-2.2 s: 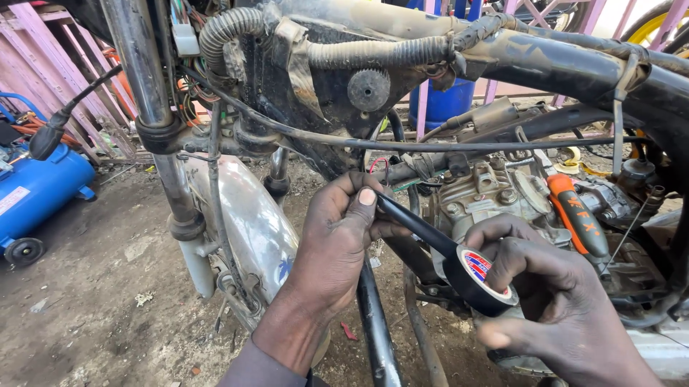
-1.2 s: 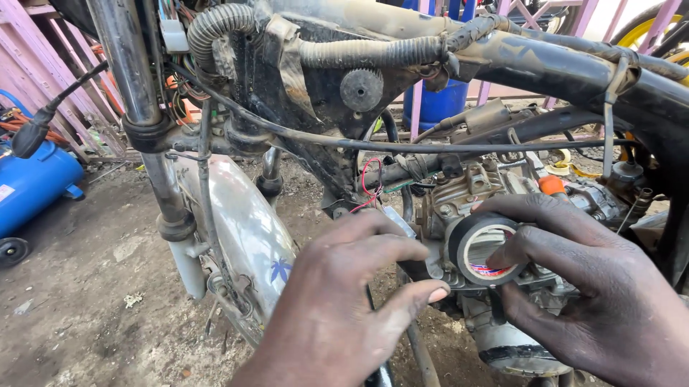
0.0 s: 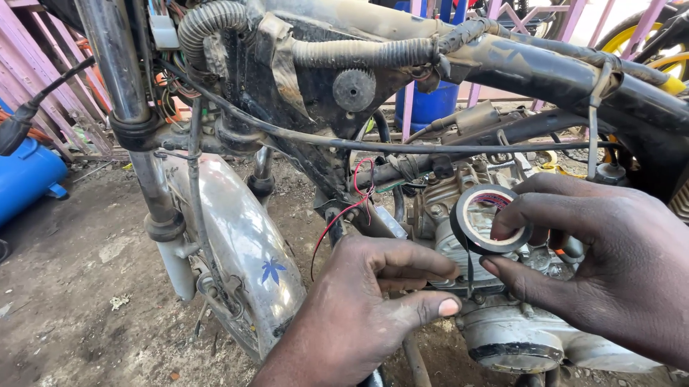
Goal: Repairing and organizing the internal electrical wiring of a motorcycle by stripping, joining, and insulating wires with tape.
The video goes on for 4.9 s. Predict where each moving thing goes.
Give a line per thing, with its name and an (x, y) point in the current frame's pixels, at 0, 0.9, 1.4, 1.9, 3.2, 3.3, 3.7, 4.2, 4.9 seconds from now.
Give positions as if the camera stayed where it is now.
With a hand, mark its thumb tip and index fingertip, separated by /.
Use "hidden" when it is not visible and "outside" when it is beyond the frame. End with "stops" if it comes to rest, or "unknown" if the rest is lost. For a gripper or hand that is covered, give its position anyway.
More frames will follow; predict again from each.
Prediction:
roll of black electrical tape: (491, 219) (491, 256) (484, 282) (476, 285) (511, 261) (507, 263) (498, 269) (506, 253) (522, 250)
left hand: (459, 304)/(458, 271) (358, 255)/(355, 252) (354, 271)/(351, 261) (394, 314)/(388, 309) (457, 301)/(464, 266) (455, 294)/(463, 260) (455, 295)/(466, 276) (436, 302)/(465, 295) (424, 270)/(432, 269)
right hand: (486, 265)/(504, 245) (498, 297)/(506, 283) (504, 317)/(497, 311) (471, 331)/(489, 317) (482, 308)/(530, 283) (480, 311)/(523, 285) (470, 314)/(518, 293) (480, 300)/(518, 278) (499, 292)/(535, 280)

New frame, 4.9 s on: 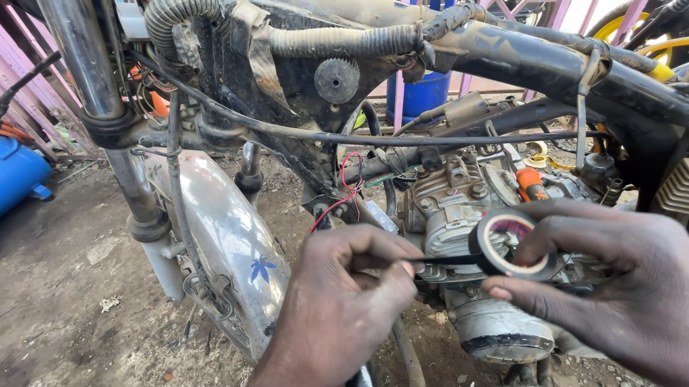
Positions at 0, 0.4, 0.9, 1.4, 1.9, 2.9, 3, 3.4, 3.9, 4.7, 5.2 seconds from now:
roll of black electrical tape: (512, 246) (521, 269) (501, 282) (461, 286) (437, 276) (454, 274) (450, 276) (434, 285) (439, 301) (441, 303) (454, 303)
left hand: (412, 269)/(420, 268) (394, 276)/(393, 279) (381, 253)/(395, 270) (350, 251)/(348, 264) (337, 258)/(332, 290) (331, 261)/(329, 277) (335, 262)/(332, 285) (345, 301)/(351, 316) (364, 299)/(350, 307) (394, 323)/(393, 316) (406, 325)/(406, 327)
right hand: (488, 290)/(525, 277) (512, 305)/(542, 307) (482, 316)/(513, 317) (454, 286)/(472, 321) (407, 281)/(454, 302) (474, 256)/(459, 310) (460, 263)/(459, 314) (432, 278)/(464, 323) (447, 302)/(465, 333) (442, 309)/(462, 334) (447, 289)/(471, 321)

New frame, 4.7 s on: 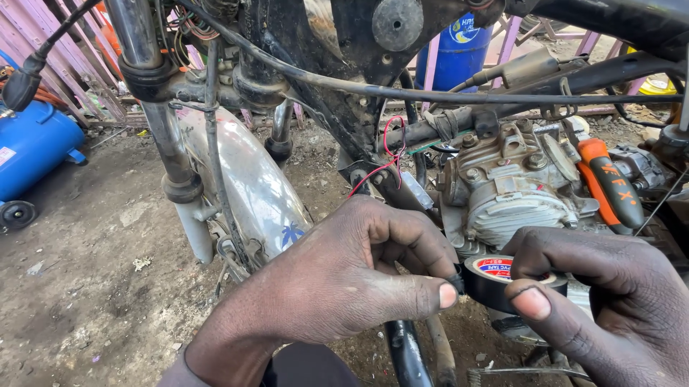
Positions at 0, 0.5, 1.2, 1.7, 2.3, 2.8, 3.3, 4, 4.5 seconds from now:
roll of black electrical tape: (508, 282) (517, 283) (508, 315) (503, 181) (486, 142) (487, 145) (483, 145) (511, 144) (557, 157)
strip of black electrical tape: hidden hidden hidden hidden (451, 132) (462, 138) (467, 143) (497, 228) (470, 226)
left hand: (458, 300)/(453, 293) (471, 302)/(473, 304) (479, 351)/(457, 356) (471, 201)/(458, 199) (447, 149)/(432, 141) (462, 153)/(436, 155) (466, 156)/(438, 160) (494, 244)/(484, 239) (461, 237)/(453, 236)
right hand: (515, 288)/(526, 316) (513, 268)/(534, 304) (526, 313)/(509, 339) (499, 185)/(495, 186) (506, 138)/(515, 172) (511, 136)/(518, 171) (505, 135)/(509, 168) (476, 150)/(524, 153) (516, 182)/(561, 155)

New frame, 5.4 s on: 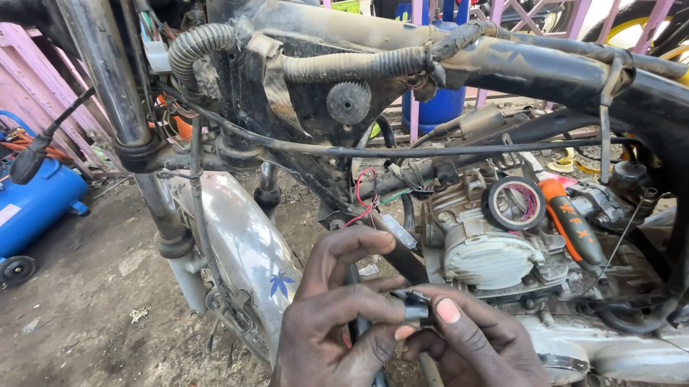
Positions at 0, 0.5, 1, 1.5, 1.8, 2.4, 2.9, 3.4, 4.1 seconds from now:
strip of black electrical tape: (416, 306) (399, 339) (408, 354) (422, 310) (416, 298) (405, 293) (400, 296) (398, 287) (396, 282)
left hand: (405, 330)/(409, 323) (375, 342)/(390, 345) (398, 372)/outside (408, 327)/(403, 329) (402, 315)/(401, 315) (390, 309)/(389, 309) (384, 309)/(382, 312) (384, 299)/(380, 304) (379, 305)/(376, 312)
right hand: (445, 311)/(415, 293) (433, 333)/(409, 317) (440, 361)/(451, 343) (443, 318)/(426, 290) (448, 304)/(427, 282) (425, 303)/(428, 301) (417, 307)/(407, 292) (421, 304)/(408, 283) (413, 278)/(412, 279)

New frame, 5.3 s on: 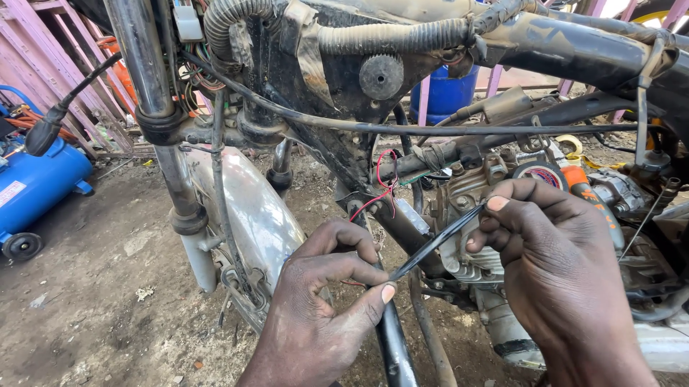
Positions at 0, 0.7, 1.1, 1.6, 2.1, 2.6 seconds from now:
strip of black electrical tape: (437, 241) (472, 250) (431, 241) (390, 221) (394, 227) (391, 230)
left hand: (390, 286)/(391, 290) (417, 213)/(408, 172) (413, 194)/(386, 166) (380, 195)/(383, 189) (382, 196)/(385, 194) (380, 189)/(379, 199)
right hand: (490, 197)/(493, 208) (465, 224)/(467, 226) (437, 209)/(441, 212) (388, 213)/(389, 212) (391, 201)/(390, 200) (384, 195)/(401, 184)

